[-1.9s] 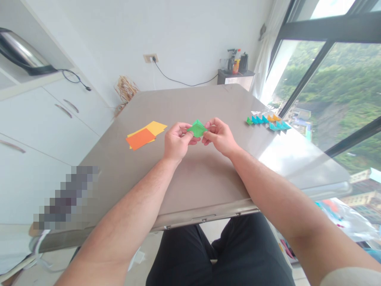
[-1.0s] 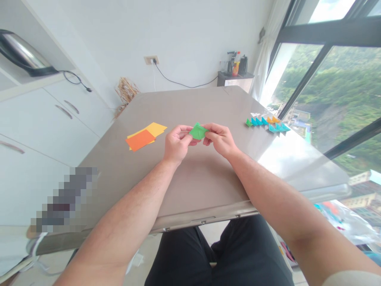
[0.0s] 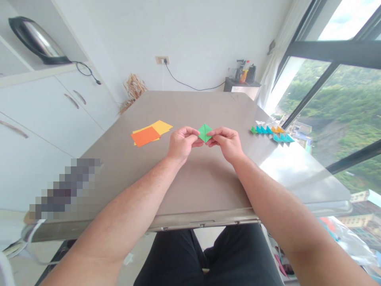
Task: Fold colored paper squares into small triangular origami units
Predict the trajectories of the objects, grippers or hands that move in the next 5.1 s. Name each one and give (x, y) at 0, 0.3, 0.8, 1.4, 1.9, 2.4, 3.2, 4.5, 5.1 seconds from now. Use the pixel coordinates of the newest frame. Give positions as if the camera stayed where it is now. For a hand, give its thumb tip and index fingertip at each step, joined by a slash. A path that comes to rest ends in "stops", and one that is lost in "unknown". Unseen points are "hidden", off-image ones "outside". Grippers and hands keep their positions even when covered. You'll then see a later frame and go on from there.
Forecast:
left hand: (199, 136)/(197, 134) (198, 137)/(197, 135) (202, 136)/(195, 125) (209, 139)/(201, 127) (209, 139)/(203, 128) (204, 135)/(202, 134) (203, 134)/(201, 136) (201, 134)/(199, 136) (204, 136)/(200, 137)
right hand: (213, 137)/(209, 136) (214, 138)/(209, 136) (207, 137)/(209, 127) (206, 138)/(208, 141) (204, 137)/(208, 141) (206, 135)/(208, 139) (205, 137)/(209, 140) stops

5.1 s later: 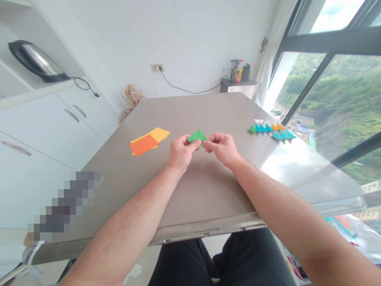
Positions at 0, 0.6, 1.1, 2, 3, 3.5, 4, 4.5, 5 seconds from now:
folded green origami paper: (198, 137) (206, 137) (204, 143) (202, 143) (203, 141) (203, 142) (205, 144) (205, 145) (200, 145)

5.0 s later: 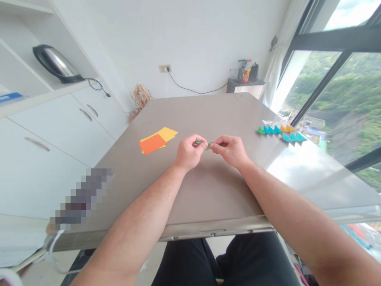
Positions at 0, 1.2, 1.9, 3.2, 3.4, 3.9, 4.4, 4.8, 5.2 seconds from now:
folded green origami paper: (208, 146) (210, 145) (210, 146) (209, 146) (210, 147) (208, 140) (210, 145) (210, 151) (212, 156)
left hand: (208, 143)/(206, 145) (209, 142)/(207, 144) (208, 146)/(206, 147) (210, 150)/(210, 142) (210, 150)/(210, 142) (211, 147)/(208, 139) (208, 143)/(209, 144) (211, 147)/(207, 152) (210, 155)/(205, 157)
right hand: (209, 146)/(211, 148) (214, 142)/(217, 145) (213, 142)/(214, 143) (211, 146)/(214, 145) (213, 146)/(215, 146) (213, 145)/(210, 146) (213, 146)/(216, 147) (213, 154)/(215, 154) (214, 161)/(216, 159)

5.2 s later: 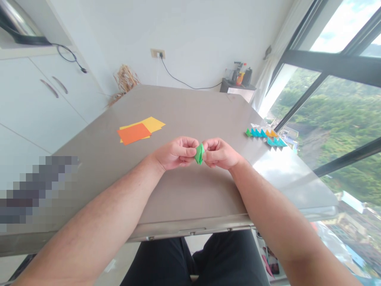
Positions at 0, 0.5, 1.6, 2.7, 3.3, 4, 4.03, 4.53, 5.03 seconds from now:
folded green origami paper: (200, 153) (199, 150) (196, 136) (198, 140) (197, 141) (197, 142) (197, 142) (197, 139) (197, 143)
left hand: (198, 152)/(192, 154) (195, 147)/(194, 150) (198, 138)/(193, 140) (199, 137)/(190, 145) (197, 135)/(195, 141) stops
right hand: (202, 158)/(204, 156) (200, 154)/(203, 155) (200, 141)/(201, 135) (207, 139)/(202, 141) (207, 141)/(203, 144) (208, 140)/(202, 144) (208, 140)/(203, 144) (208, 139)/(204, 140) (205, 139)/(203, 142)

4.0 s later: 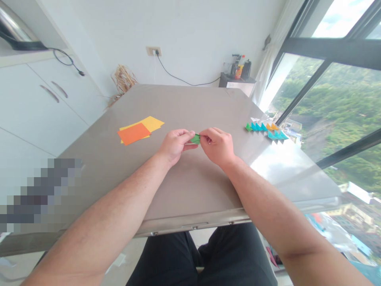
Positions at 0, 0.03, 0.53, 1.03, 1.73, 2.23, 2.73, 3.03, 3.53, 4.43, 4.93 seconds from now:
right hand: (206, 136)/(201, 140) (206, 136)/(202, 140) (206, 135)/(202, 136) (203, 135)/(201, 138) (198, 135)/(200, 133) (199, 136)/(197, 135) (196, 140)/(200, 143) (195, 140)/(201, 145) (197, 140)/(201, 141) (197, 139)/(201, 137) (194, 140)/(198, 144)

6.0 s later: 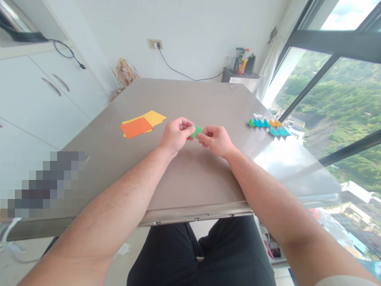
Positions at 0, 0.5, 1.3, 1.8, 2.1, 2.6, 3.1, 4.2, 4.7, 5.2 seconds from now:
left hand: (196, 129)/(193, 127) (194, 128)/(191, 125) (204, 134)/(197, 136) (206, 135)/(197, 137) (204, 135)/(197, 137) (201, 135)/(195, 138) (197, 127)/(193, 131) (198, 132)/(192, 136) (203, 137)/(198, 137) (205, 140)/(200, 141)
right hand: (197, 136)/(202, 141) (198, 134)/(203, 139) (201, 132)/(203, 134) (201, 131)/(203, 134) (201, 131)/(204, 134) (202, 129)/(205, 134) (200, 133)/(204, 139) (197, 134)/(202, 141) (201, 131)/(203, 134) (203, 132)/(206, 134)

